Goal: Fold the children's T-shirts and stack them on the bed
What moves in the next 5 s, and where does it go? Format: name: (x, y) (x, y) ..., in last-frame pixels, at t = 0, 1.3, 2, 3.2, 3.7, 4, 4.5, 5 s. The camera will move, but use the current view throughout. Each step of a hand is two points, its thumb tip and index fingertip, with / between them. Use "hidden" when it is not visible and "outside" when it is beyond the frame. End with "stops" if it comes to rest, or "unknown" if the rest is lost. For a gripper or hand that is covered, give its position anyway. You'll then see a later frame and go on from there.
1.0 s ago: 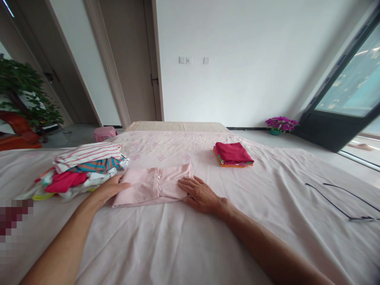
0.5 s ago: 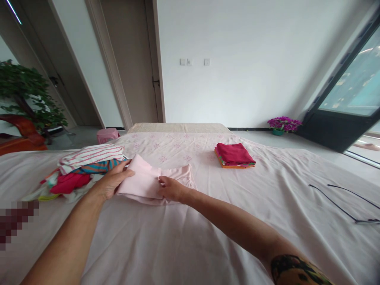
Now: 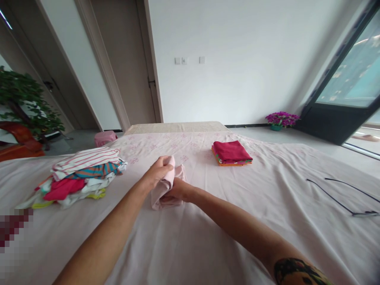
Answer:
left hand: (173, 166)/(170, 157) (175, 184)/(174, 174) (185, 199)/(180, 179) (157, 177)/(162, 175) unknown
right hand: (161, 197)/(159, 192) (187, 186)/(184, 175) (187, 182)/(187, 172) (182, 196)/(176, 195) (181, 191)/(175, 191) (181, 193)/(173, 192) (192, 189)/(187, 192) (190, 185)/(184, 183)

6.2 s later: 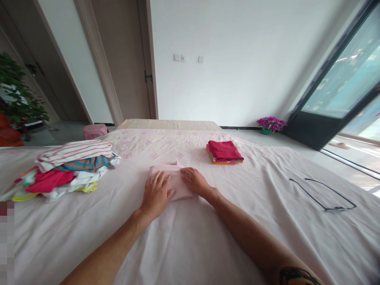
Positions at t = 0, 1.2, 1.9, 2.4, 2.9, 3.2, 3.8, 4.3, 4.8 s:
light pink T-shirt: (173, 181) (170, 181) (169, 181) (170, 181) (170, 180) (171, 180) (222, 140) (226, 144) (227, 147)
left hand: (173, 188)/(171, 176) (172, 189)/(171, 176) (172, 189)/(171, 176) (172, 189)/(171, 176) (169, 186)/(167, 173) (164, 180)/(163, 169) (160, 178)/(159, 169) stops
right hand: (183, 176)/(180, 171) (176, 169)/(172, 160) (176, 167)/(178, 170) (178, 167)/(180, 168) unknown

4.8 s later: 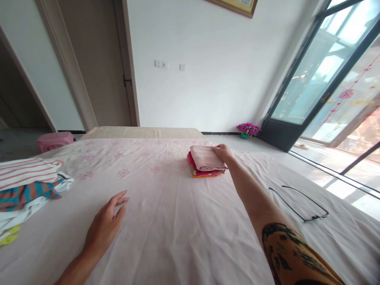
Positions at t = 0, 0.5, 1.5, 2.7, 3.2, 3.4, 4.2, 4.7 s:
white T-shirt with red stripes: (27, 171) (27, 171) (27, 171) outside (42, 173) (119, 205) (113, 210) (113, 210)
left hand: (124, 204)/(125, 192) (124, 206)/(127, 194) (122, 209)/(132, 203) outside (61, 191)/(72, 187) (85, 212)/(95, 210) (67, 226)/(69, 213) (59, 226)/(58, 216)
right hand: (213, 148)/(215, 147) (196, 158)/(193, 153) (163, 207)/(164, 192) (165, 204)/(164, 192) (165, 203)/(164, 191) (166, 204)/(164, 192) (167, 206)/(164, 196) (168, 207)/(163, 197)

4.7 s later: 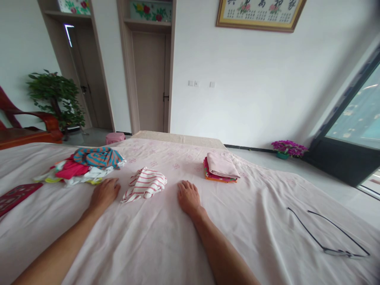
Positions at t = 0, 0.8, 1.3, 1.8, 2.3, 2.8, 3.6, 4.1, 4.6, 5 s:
white T-shirt with red stripes: (145, 184) (145, 184) (145, 184) (144, 184) (147, 174) (151, 186) (159, 171) (161, 170) (156, 188) (157, 189)
left hand: (118, 184)/(118, 179) (117, 184)/(117, 179) (119, 183)/(119, 179) (134, 183)/(138, 176) (122, 161)/(127, 158) (131, 169)/(132, 166) (134, 176)/(134, 168) (121, 182)/(127, 184) unknown
right hand: (180, 191)/(178, 185) (179, 191)/(177, 185) (179, 192)/(177, 183) (154, 196)/(150, 186) (187, 163)/(186, 163) (182, 169)/(183, 170) (183, 175)/(191, 172) (198, 173)/(200, 180) (202, 184)/(202, 188) (164, 183)/(168, 174)

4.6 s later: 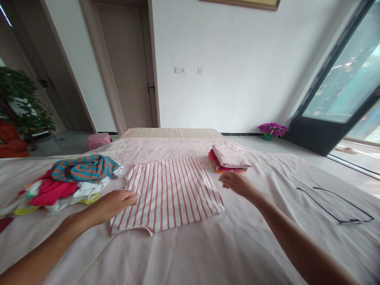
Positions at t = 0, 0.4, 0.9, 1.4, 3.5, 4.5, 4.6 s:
white T-shirt with red stripes: (169, 194) (167, 193) (167, 194) (168, 193) (163, 181) (166, 191) (166, 189)
right hand: (220, 181)/(220, 185) (177, 187)/(178, 175) (202, 182)/(202, 173) (211, 203)/(205, 192) (202, 179)/(203, 173) (205, 160)/(202, 156) (203, 164)/(199, 160)

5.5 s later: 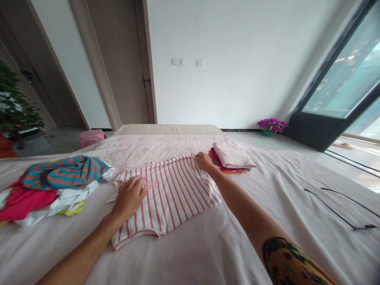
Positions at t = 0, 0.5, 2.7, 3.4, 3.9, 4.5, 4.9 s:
white T-shirt with red stripes: (164, 194) (163, 194) (162, 158) (161, 204) (163, 204) (162, 203) (163, 199)
left hand: (145, 187)/(146, 179) (123, 243)/(130, 230) (100, 174)/(105, 170) (109, 213)/(118, 214) (146, 181)/(144, 172) stops

